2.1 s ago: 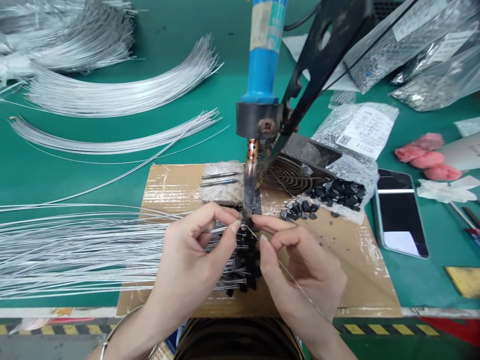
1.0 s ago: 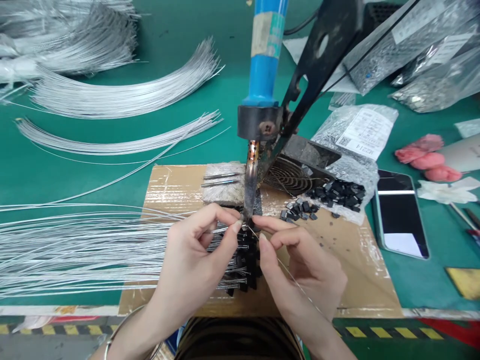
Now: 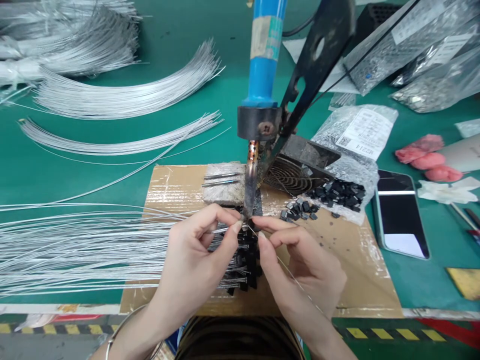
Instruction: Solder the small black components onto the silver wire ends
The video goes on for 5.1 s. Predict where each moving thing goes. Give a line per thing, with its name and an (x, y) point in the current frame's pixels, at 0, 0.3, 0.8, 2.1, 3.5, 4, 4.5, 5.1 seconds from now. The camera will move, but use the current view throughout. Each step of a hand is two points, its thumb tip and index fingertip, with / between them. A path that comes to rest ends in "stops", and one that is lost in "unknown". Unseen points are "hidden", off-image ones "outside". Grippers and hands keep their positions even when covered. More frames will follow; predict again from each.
thin solder wire: (289, 273) (288, 273) (286, 276) (285, 275) (287, 275) (356, 243) (346, 238) (341, 239)
silver wire pair: (127, 212) (126, 212) (128, 213) (125, 213) (124, 214) (108, 232) hidden hidden
silver wire pair: (138, 169) (138, 169) (138, 169) (138, 169) (138, 169) (138, 169) (116, 180) (102, 183)
left hand: (241, 225)/(244, 231) (239, 227)/(242, 233) (239, 226)/(241, 234) (239, 227)/(245, 235) (238, 229)/(241, 237) (229, 237)/(238, 234) (171, 150)/(166, 154) (174, 138)/(170, 142)
right hand: (262, 242)/(264, 253) (261, 242)/(263, 253) (260, 245)/(261, 254) (259, 243)/(258, 251) (257, 242)/(258, 250) (381, 234)/(337, 223) (368, 230)/(330, 226) (354, 228)/(324, 227)

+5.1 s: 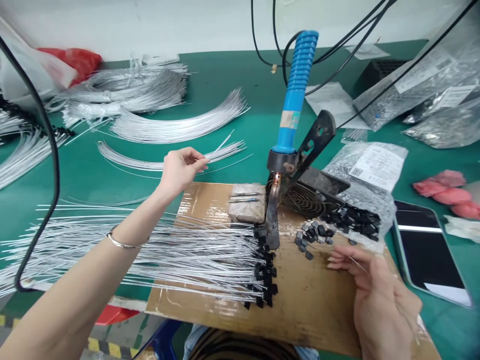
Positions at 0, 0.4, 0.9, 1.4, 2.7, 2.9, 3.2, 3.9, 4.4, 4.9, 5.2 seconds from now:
thin solder wire: (359, 265) (358, 269) (362, 276) (362, 276) (306, 294) (304, 297) (301, 300) (304, 288) (304, 289) (308, 288) (308, 289)
silver wire pair: (156, 192) (149, 199) (154, 203) (146, 185) (167, 254) (167, 256) (171, 259) (178, 253) stops
left hand: (209, 161)/(205, 163) (207, 166)/(204, 169) (216, 181)/(214, 171) (201, 162)/(203, 169) (226, 258)/(216, 278) (240, 268)/(239, 268) (262, 271)/(254, 289) (256, 262)/(254, 274) (255, 266)/(252, 278) stops
right hand: (372, 254)/(341, 252) (364, 252)/(336, 253) (354, 251)/(332, 253) (354, 251)/(334, 252) (269, 273)/(271, 295) (268, 277)/(269, 298) (269, 279)/(268, 296) (274, 263)/(261, 261) (268, 269)/(260, 267) (270, 269)/(265, 277) (271, 267)/(263, 271)

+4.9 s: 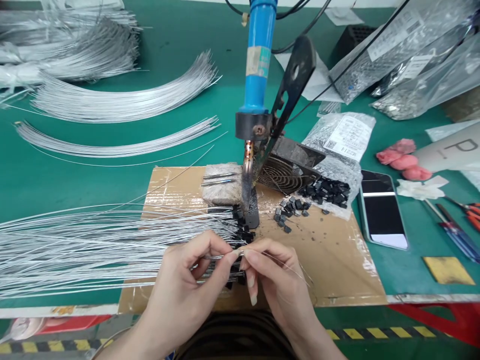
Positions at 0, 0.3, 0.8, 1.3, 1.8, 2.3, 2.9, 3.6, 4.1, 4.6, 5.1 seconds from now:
right hand: (247, 251)/(243, 259) (248, 250)/(241, 255) (248, 248)/(241, 256) (259, 245)/(242, 246) (246, 250)/(241, 251) (249, 250)/(245, 257) (249, 250)/(244, 255) (250, 251)/(249, 260) (252, 250)/(248, 258) (252, 251)/(246, 254) (251, 251)/(245, 253)

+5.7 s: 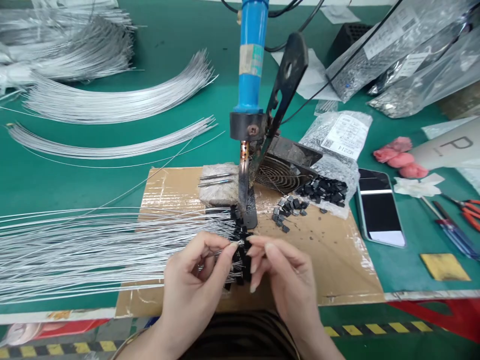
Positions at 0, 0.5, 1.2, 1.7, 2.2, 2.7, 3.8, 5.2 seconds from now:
thin solder wire: (289, 260) (323, 264) (320, 260) (292, 262) (289, 261) (278, 251) (283, 255) (283, 256)
silver wire pair: (124, 255) (125, 254) (126, 253) (128, 251) (129, 251) (131, 241) (139, 213) (135, 213)
small black component: (284, 229) (284, 227) (277, 230) (246, 243) (244, 244) (241, 236) (240, 216) (240, 217)
left hand: (230, 247)/(229, 254) (230, 247)/(232, 255) (229, 244)/(231, 251) (235, 246)/(238, 255) (236, 246)/(239, 257) (235, 237)/(236, 248) (236, 218)/(236, 225) (238, 219)/(237, 226)
right hand: (267, 243)/(254, 241) (284, 229)/(286, 228) (278, 232)/(280, 229) (251, 240)/(247, 239) (248, 242)/(245, 242) (281, 238)/(268, 231) (259, 232)/(265, 245) (258, 231)/(265, 245)

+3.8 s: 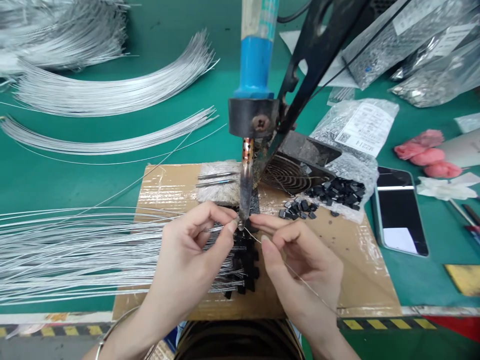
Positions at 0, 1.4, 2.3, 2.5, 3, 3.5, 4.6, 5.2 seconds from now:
silver wire pair: (124, 222) (119, 222) (114, 223) (115, 223) (115, 223) (114, 224) stops
right hand: (263, 241)/(270, 258) (261, 240)/(270, 258) (261, 240)/(267, 259) (260, 241)/(266, 260) (259, 242)/(265, 259) (258, 243)/(262, 258) (258, 243)/(259, 255) (255, 245)/(258, 254)

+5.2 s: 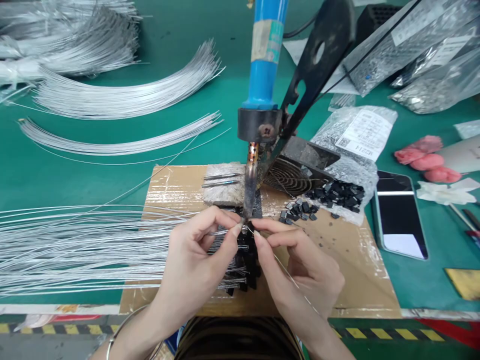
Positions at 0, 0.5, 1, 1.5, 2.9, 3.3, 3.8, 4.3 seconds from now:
thin solder wire: (287, 272) (285, 273) (285, 273) (336, 238) (339, 242) (349, 254) (294, 281) (293, 280)
silver wire pair: (127, 219) (127, 219) (127, 220) (115, 233) hidden hidden hidden hidden
silver wire pair: (142, 182) (142, 182) (142, 182) (142, 182) (109, 188) (8, 235) (109, 275) (117, 273)
small black component: (245, 227) (245, 227) (245, 229) (246, 237) hidden hidden hidden hidden
left hand: (240, 226)/(243, 237) (239, 228)/(241, 238) (240, 229)/(242, 239) (227, 240)/(238, 241) (189, 135)/(192, 128) (175, 213)/(166, 228) (215, 262)/(210, 281) (218, 261)/(215, 280)
right hand: (258, 243)/(260, 250) (256, 243)/(259, 249) (257, 243)/(260, 252) (353, 233)/(327, 233) (336, 225)/(321, 232) (368, 240)/(325, 239) (257, 262)/(256, 277) (251, 261)/(257, 278)

